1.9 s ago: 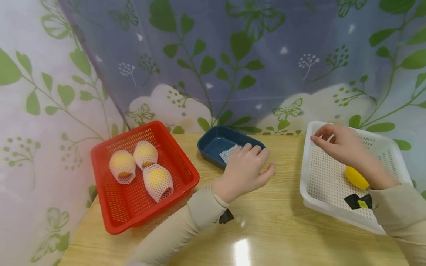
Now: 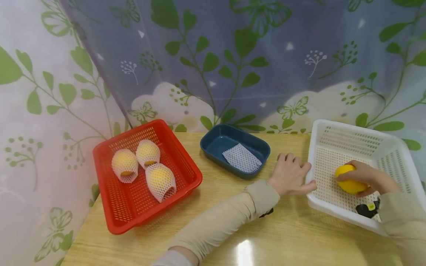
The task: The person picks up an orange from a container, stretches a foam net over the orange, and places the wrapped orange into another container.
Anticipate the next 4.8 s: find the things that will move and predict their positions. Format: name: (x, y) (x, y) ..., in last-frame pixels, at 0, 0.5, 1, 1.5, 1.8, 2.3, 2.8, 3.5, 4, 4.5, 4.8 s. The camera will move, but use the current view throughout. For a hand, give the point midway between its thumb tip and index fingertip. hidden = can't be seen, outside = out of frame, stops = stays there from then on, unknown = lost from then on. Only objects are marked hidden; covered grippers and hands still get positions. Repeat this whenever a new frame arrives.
orange: (351, 179) (347, 173) (344, 165) (337, 163) (324, 170) (294, 183) (272, 194) (256, 208) (252, 208) (246, 206) (247, 206)
left hand: (304, 173) (305, 167) (312, 172) (294, 189) (276, 199) (258, 209) (255, 210) (255, 207) (257, 204) (248, 195) (248, 194)
right hand: (334, 171) (331, 165) (328, 156) (320, 154) (308, 160) (279, 177) (263, 187) (249, 197) (250, 194) (247, 202) (245, 202)

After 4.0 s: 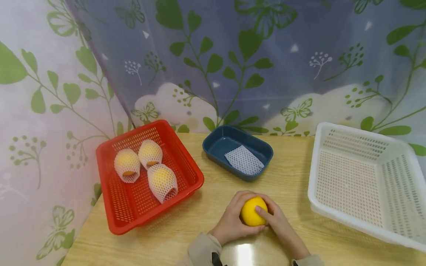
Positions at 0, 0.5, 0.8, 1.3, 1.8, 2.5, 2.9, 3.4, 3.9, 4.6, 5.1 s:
white foam net sleeve: (244, 160) (244, 160) (244, 160) (244, 160) (244, 160) (244, 160) (242, 159) (241, 160) (239, 154) (251, 143) (259, 151)
left hand: (259, 207) (250, 197) (250, 196) (253, 201) (256, 204) (255, 204) (255, 205) (255, 206) (255, 205) (256, 206) (245, 190)
right hand: (252, 197) (249, 204) (247, 205) (250, 203) (256, 190) (249, 156) (247, 158) (253, 165) (251, 158) (254, 158) (256, 163)

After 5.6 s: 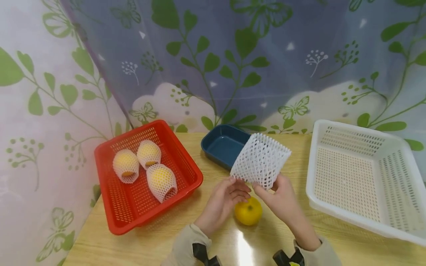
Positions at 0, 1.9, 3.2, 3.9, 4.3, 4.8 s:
white foam net sleeve: (260, 160) (253, 192) (251, 203) (250, 208) stops
left hand: (239, 178) (238, 179) (233, 183) (232, 190) stops
right hand: (252, 174) (254, 182) (255, 183) (254, 189) stops

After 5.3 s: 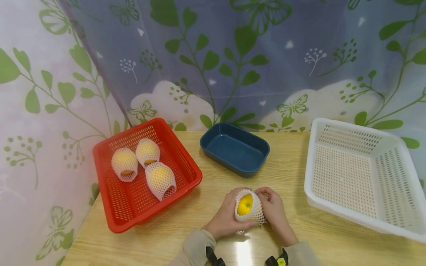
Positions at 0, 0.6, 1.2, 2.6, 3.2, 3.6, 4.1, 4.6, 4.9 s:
orange: (247, 207) (247, 206) (243, 204) (245, 202) (242, 202) stops
white foam net sleeve: (250, 208) (249, 207) (245, 205) (246, 204) (243, 203) stops
left hand: (252, 202) (251, 203) (246, 200) (247, 199) (241, 199) (242, 197) (245, 200) (244, 198) (242, 198)

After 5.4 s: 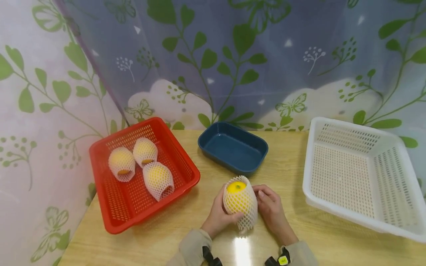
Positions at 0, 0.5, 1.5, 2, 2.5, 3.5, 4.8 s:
left hand: (240, 194) (238, 191) (235, 186) (234, 187) (231, 188) (239, 190) (239, 192)

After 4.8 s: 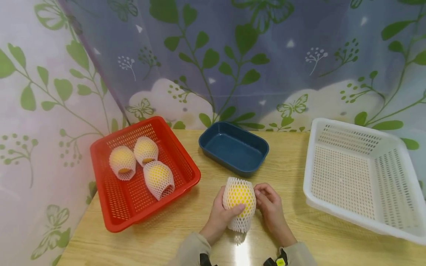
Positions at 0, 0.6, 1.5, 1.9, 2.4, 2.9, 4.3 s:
orange: (239, 200) (211, 194) (148, 169) (138, 172) (132, 175) (128, 178) hidden
white foam net sleeve: (239, 205) (211, 200) (148, 176) (138, 179) (132, 182) (128, 185) hidden
left hand: (240, 192) (215, 186) (152, 160) (138, 163) (130, 163) (129, 166) unknown
right hand: (252, 188) (230, 181) (192, 155) (190, 155) (191, 159) (190, 159) unknown

